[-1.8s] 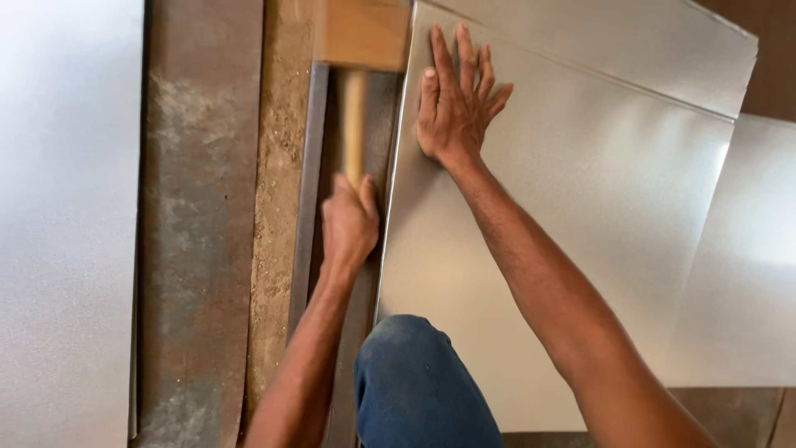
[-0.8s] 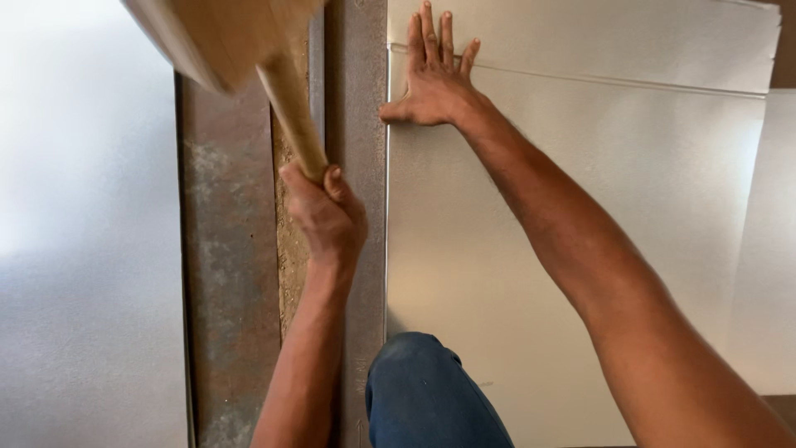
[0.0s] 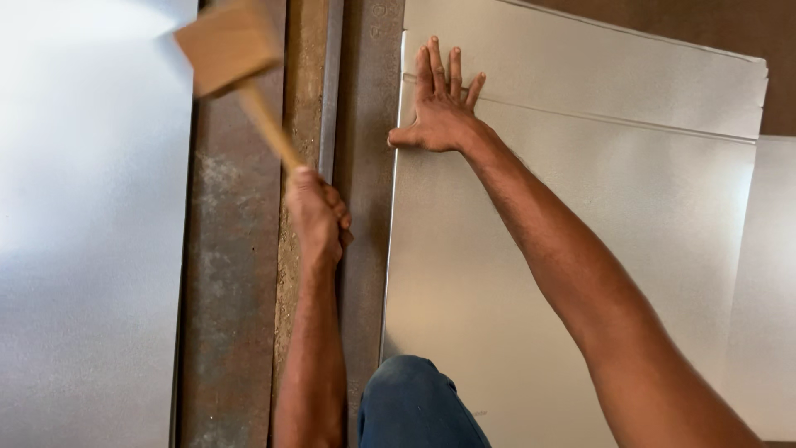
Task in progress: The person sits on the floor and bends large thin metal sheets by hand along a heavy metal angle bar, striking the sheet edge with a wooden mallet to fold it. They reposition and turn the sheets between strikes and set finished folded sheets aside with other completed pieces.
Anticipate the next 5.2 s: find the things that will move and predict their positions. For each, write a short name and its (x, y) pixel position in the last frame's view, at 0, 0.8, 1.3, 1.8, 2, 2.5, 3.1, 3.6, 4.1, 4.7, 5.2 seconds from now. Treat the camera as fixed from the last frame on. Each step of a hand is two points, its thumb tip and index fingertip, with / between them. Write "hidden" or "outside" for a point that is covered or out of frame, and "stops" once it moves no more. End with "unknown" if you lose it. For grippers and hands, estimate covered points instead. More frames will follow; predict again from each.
wooden mallet: (239, 77) (194, 62) (324, 310) outside outside outside outside stops
large creased metal sheet: (572, 243) (568, 250) (556, 250) (556, 285) (556, 285) (541, 280) (597, 346) (503, 345) (280, 219) (320, 227) (400, 257)
left hand: (319, 171)/(340, 181) (285, 176)/(306, 181) (328, 402)/(318, 407) outside outside outside (391, 391)/(410, 361) (330, 390)/(312, 381) outside (503, 407)/(523, 396) (237, 423)/(182, 394)
right hand: (387, 146)/(424, 42) (397, 162)/(423, 56) (403, 145)/(418, 42) (519, 417)/(492, 359) outside/(524, 408) outside outside outside (533, 372)/(546, 370) (475, 372)/(466, 364) (611, 362)/(608, 350)

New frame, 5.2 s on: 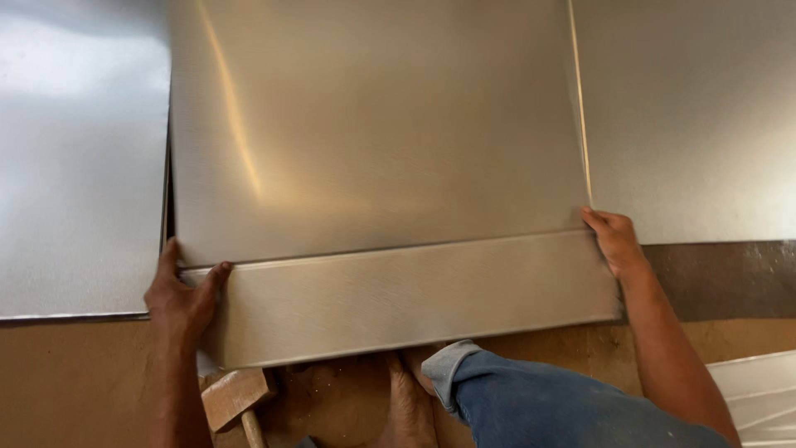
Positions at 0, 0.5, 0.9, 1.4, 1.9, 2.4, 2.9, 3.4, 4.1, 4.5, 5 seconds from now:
wooden mallet: (240, 403) (240, 403) (240, 403) (240, 403) (268, 281) (301, 253) (314, 257) (333, 255) (268, 269) (245, 286) (276, 247)
large creased metal sheet: (379, 156) (486, 163) (496, 163) (504, 166) (508, 185) (509, 189) (507, 186) (510, 185) (506, 169) (510, 184) (504, 177)
left hand: (228, 267)/(172, 242) (339, 254)/(322, 228) (356, 251)/(337, 228) (313, 327)/(277, 300) (305, 390)/(269, 358) (333, 345)/(317, 315) (342, 350)/(323, 319) (343, 355)/(314, 335) (315, 351)/(280, 336) (319, 331)/(304, 327) (301, 332)/(311, 334)
right hand: (580, 209)/(579, 211) (631, 235)/(644, 244) (640, 233)/(669, 232) (620, 202)/(636, 192) (367, 200)/(344, 186) (373, 196)/(369, 181) (375, 194)/(369, 180) (365, 189)/(360, 181) (374, 206)/(365, 164) (379, 241)/(376, 171) (373, 245)/(367, 192)

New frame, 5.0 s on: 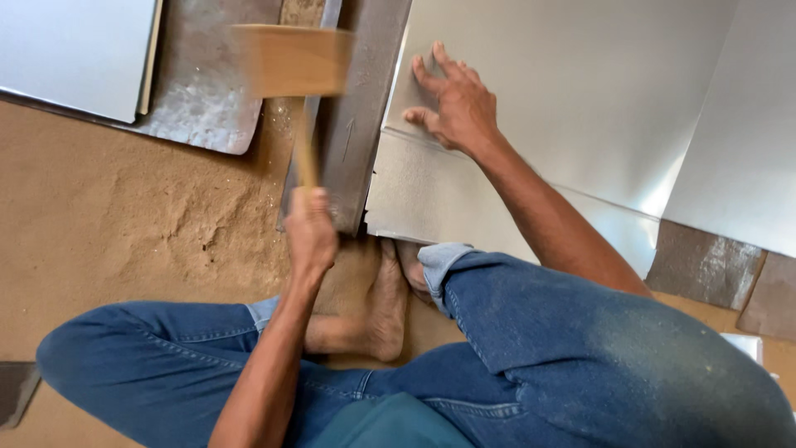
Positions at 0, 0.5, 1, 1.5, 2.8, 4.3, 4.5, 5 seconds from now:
wooden mallet: (298, 90) (282, 106) (316, 137) (282, 150) (338, 121) outside outside outside
large creased metal sheet: (553, 100) (557, 109) (555, 109) (556, 118) (550, 94) (565, 75) (570, 70) (566, 67)
left hand: (306, 196)/(313, 204) (315, 194)/(320, 202) (327, 249)/(314, 248) (294, 243)/(302, 250) (295, 200)/(311, 210) outside outside outside
right hand: (402, 127)/(412, 62) (400, 137)/(411, 70) (396, 158)/(413, 74) (396, 155)/(408, 72) (393, 149)/(411, 73) outside outside outside

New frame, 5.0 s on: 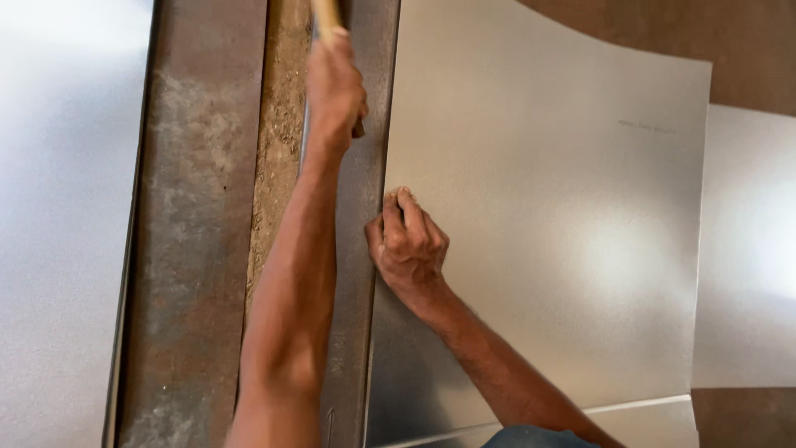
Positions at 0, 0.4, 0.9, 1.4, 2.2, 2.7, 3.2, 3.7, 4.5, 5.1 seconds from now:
wooden mallet: (326, 12) (247, 4) (301, 13) (353, 53) (176, 202) (110, 325) (237, 312) (209, 391) (133, 445) (298, 324)
large creased metal sheet: (541, 249) (542, 248) (552, 253) (561, 262) (553, 270) (548, 277) (539, 272) (522, 286) (523, 289) (521, 297)
left hand: (343, 22)/(355, 42) (315, 21)/(343, 36) (334, 80)/(328, 91) (327, 150)/(320, 156) (297, 289)/(294, 287) (274, 398)/(280, 382) (305, 415)/(309, 414) outside outside (265, 438)/(286, 440)
right hand: (388, 211)/(393, 193) (384, 206)/(391, 190) (369, 226)/(407, 169) (361, 216)/(402, 152) (392, 199)/(398, 160) (389, 221)/(396, 180) (393, 258)/(400, 216) (398, 257)/(402, 218) (377, 318)/(411, 253) (346, 380)/(393, 297)

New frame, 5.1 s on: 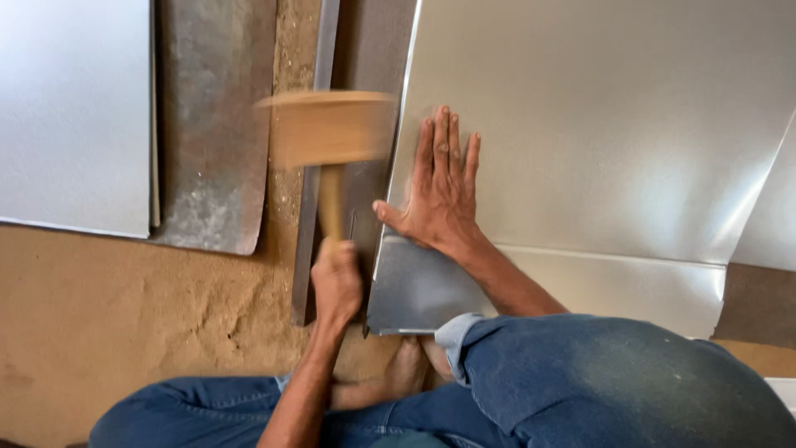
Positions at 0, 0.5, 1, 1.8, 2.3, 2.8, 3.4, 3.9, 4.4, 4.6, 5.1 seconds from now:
wooden mallet: (330, 152) (133, 171) (138, 83) outside outside outside outside outside outside outside outside
large creased metal sheet: (578, 124) (587, 124) (615, 99) (633, 78) (634, 70) (661, 39) (683, 14) outside outside outside outside
left hand: (296, 248)/(315, 260) (289, 224)/(318, 232) (285, 207)/(314, 218) (334, 128)/(345, 155) (323, 69)/(340, 93) outside/(323, 34) outside outside outside outside outside
right hand: (375, 208)/(431, 124) (379, 174)/(436, 82) (380, 141)/(443, 42) (389, 72)/outside (396, 26)/outside outside outside outside outside outside outside

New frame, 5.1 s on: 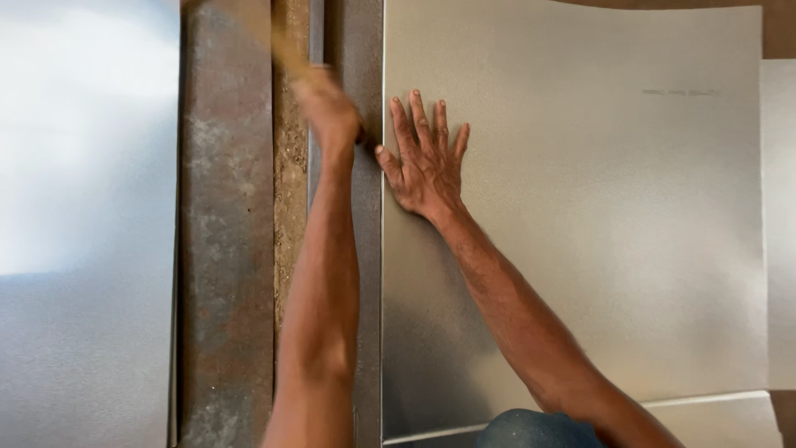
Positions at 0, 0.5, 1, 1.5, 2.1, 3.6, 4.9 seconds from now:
wooden mallet: (255, 22) (294, 444) outside outside hidden hidden outside
large creased metal sheet: (572, 236) (565, 257) (562, 245) (561, 262) outside outside (711, 248)
left hand: (322, 53)/(330, 79) (310, 440)/(306, 436) outside (404, 426)/(391, 400) outside outside outside
right hand: (364, 144)/(387, 86) (455, 206)/(470, 158) outside/(576, 402) (619, 428)/(606, 390) (611, 430)/(662, 434) (623, 346)/(633, 311) (546, 286)/(574, 257)

